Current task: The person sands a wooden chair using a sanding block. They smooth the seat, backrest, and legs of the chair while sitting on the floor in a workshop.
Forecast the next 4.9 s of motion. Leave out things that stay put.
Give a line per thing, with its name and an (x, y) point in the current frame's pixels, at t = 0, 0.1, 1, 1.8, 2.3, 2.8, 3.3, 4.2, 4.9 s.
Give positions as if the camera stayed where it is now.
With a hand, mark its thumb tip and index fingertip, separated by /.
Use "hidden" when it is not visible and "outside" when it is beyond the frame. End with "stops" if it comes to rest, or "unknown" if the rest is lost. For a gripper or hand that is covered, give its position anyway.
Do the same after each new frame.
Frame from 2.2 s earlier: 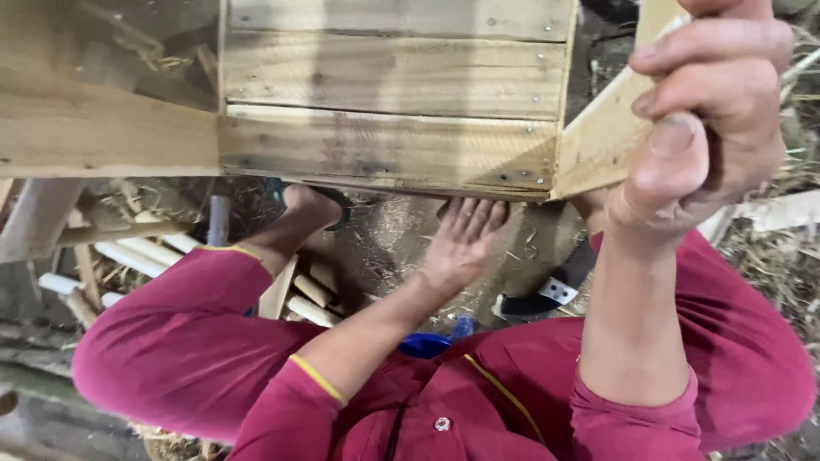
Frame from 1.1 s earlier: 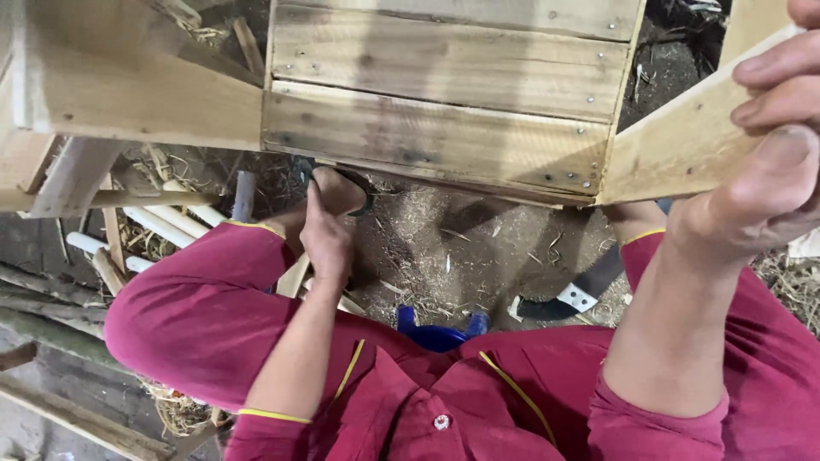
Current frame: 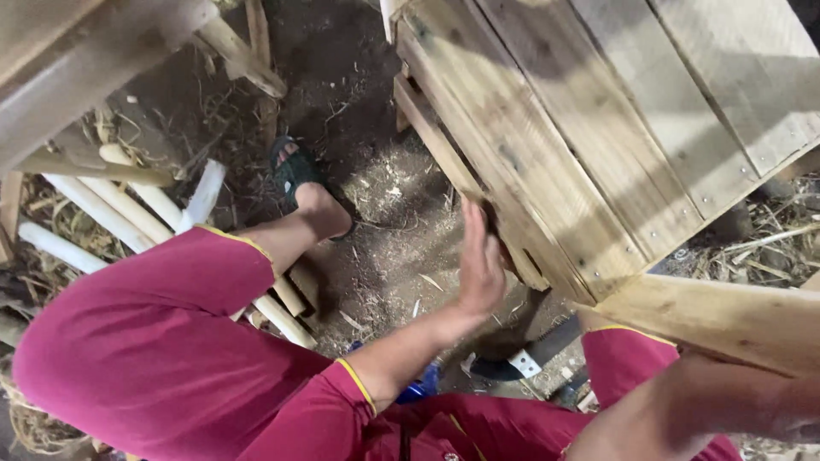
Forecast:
wooden armchair: (615, 90) (619, 96) (657, 152) (731, 92) (752, 114) (751, 126) (745, 114) (772, 130) outside
brown sandpaper piece: (493, 230) (440, 164) (477, 291) (496, 254) (549, 222) (442, 47) (506, 119) (455, 22) (601, 166)
left hand: (486, 229)/(465, 192) (452, 183)/(429, 151) (472, 307)/(474, 299) (478, 280)/(483, 281) (522, 248)/(562, 216) (420, 112)/(476, 80) (481, 173)/(519, 150) (412, 68)/(468, 24) (578, 174)/(608, 156)

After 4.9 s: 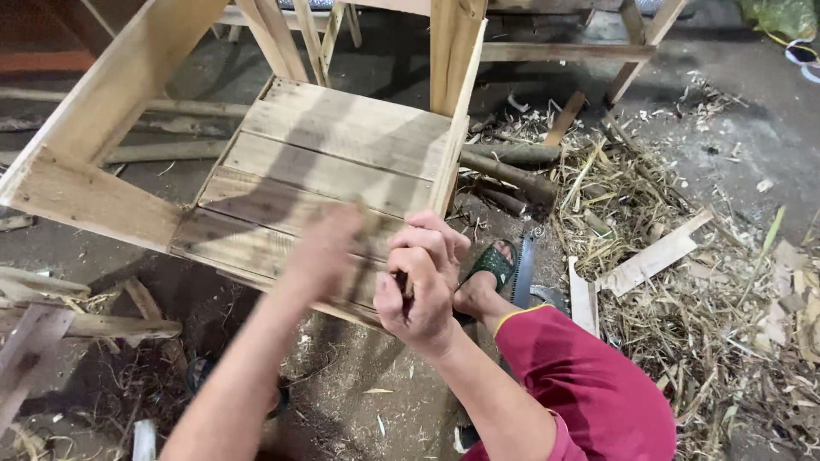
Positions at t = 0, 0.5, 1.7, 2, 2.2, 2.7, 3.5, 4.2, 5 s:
wooden armchair: (333, 186) (341, 196) (278, 227) (276, 224) (270, 228) (269, 227) (313, 217) (338, 199) (308, 192)
brown sandpaper piece: (352, 224) hidden (290, 254) (220, 328) (177, 282) (333, 330) (311, 334) (395, 311) (374, 298)
left hand: (341, 238)/(353, 216) (387, 282)/(397, 255) (262, 284)/(287, 264) (233, 326)/(237, 329) (200, 289)/(184, 276) (334, 335)/(333, 326) (325, 352)/(318, 345) (398, 326)/(416, 297) (385, 336)/(374, 290)
right hand: (376, 277)/(391, 275) (379, 276)/(390, 273) (404, 281)/(402, 277) (409, 281)/(403, 276) (405, 282)/(398, 274) (388, 289)/(392, 287) (399, 310)/(396, 286) (449, 267)/(443, 231) (427, 278)/(414, 225)

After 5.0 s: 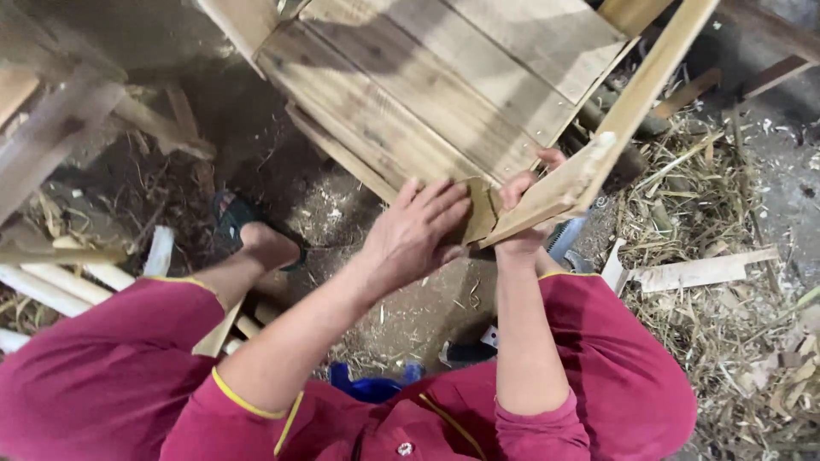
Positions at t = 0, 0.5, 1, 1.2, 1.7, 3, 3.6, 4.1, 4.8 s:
wooden armchair: (455, 58) (465, 80) (443, 83) (431, 70) (429, 59) (435, 58) (437, 52) (451, 62) (452, 70)
brown sandpaper piece: (469, 213) (307, 163) (372, 171) (370, 167) (329, 142) (320, 117) (393, 206) (298, 112) (392, 266)
left hand: (461, 255)/(474, 205) (318, 181)/(309, 157) (401, 191)/(392, 177) (397, 187)/(389, 186) (350, 148)/(351, 155) (350, 129)/(348, 137) (403, 217)/(403, 218) (321, 131)/(295, 105) (400, 280)/(406, 239)
right hand: (545, 220)/(546, 154) (567, 207)/(552, 148) (541, 197)/(538, 167) (523, 200)/(535, 167) (550, 201)/(540, 173) (563, 189)/(542, 167) (573, 190)/(542, 166) (555, 213)/(542, 167) (532, 202)/(526, 174)

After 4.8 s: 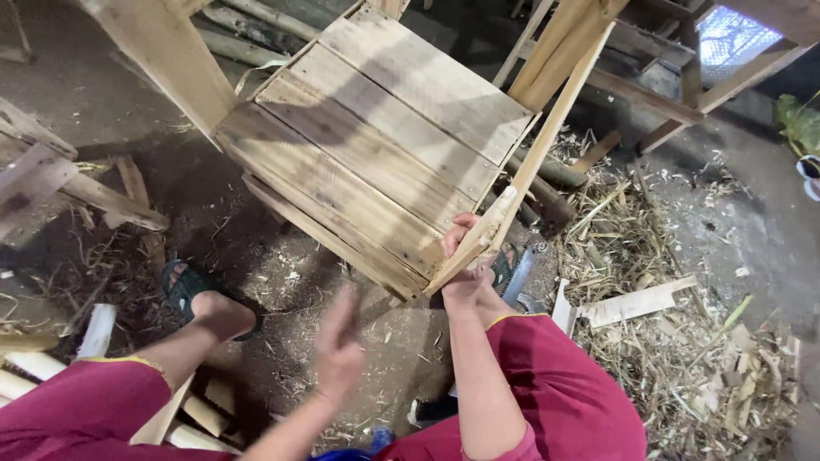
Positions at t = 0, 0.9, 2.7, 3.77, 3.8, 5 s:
wooden armchair: (384, 143) (383, 144) (379, 145) (441, 142) (443, 143) (473, 137)
brown sandpaper piece: (351, 318) (289, 131) (433, 106) (483, 168) (472, 171) (589, 190)
left hand: (360, 330)/(361, 290) (314, 167)/(310, 144) (428, 104)/(432, 110) (513, 190)/(515, 183) (492, 187)/(492, 193) (472, 267)/(479, 228)
right hand: (466, 243)/(459, 221) (480, 252)/(451, 220) (465, 255)/(444, 245) (452, 249)/(430, 257) (452, 245)/(431, 251) (578, 214)/(596, 203)

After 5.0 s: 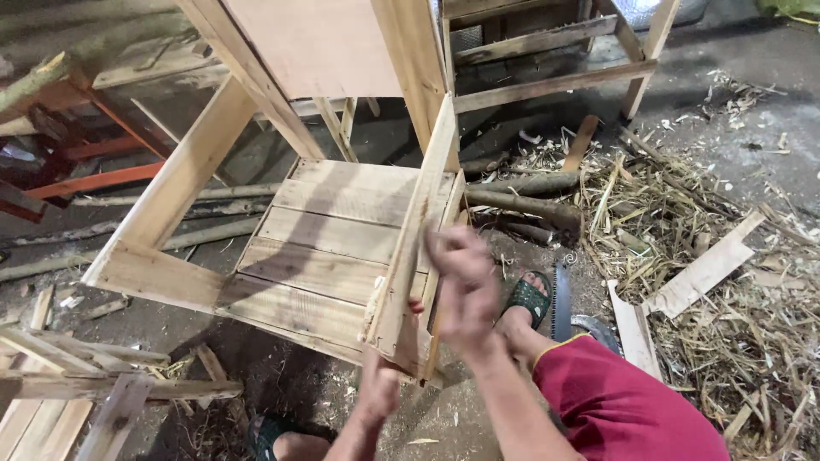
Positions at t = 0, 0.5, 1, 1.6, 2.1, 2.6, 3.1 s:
wooden armchair: (343, 243) (325, 265) (328, 260) (331, 257) (324, 266) (317, 270) (312, 283)
brown sandpaper piece: (433, 246) (445, 150) (426, 185) (414, 263) (435, 230) (429, 315) (451, 304)
left hand: (391, 353)/(402, 304) (405, 361)/(413, 321) (396, 369)/(417, 314) (412, 362)/(429, 327) (410, 365)/(411, 306) (412, 361)/(417, 305) (402, 372)/(413, 310)
right hand: (441, 268)/(442, 255) (442, 151)/(439, 122) (426, 198)/(417, 164) (416, 288)/(406, 233) (433, 233)/(428, 196) (434, 300)/(420, 275) (451, 294)/(451, 269)

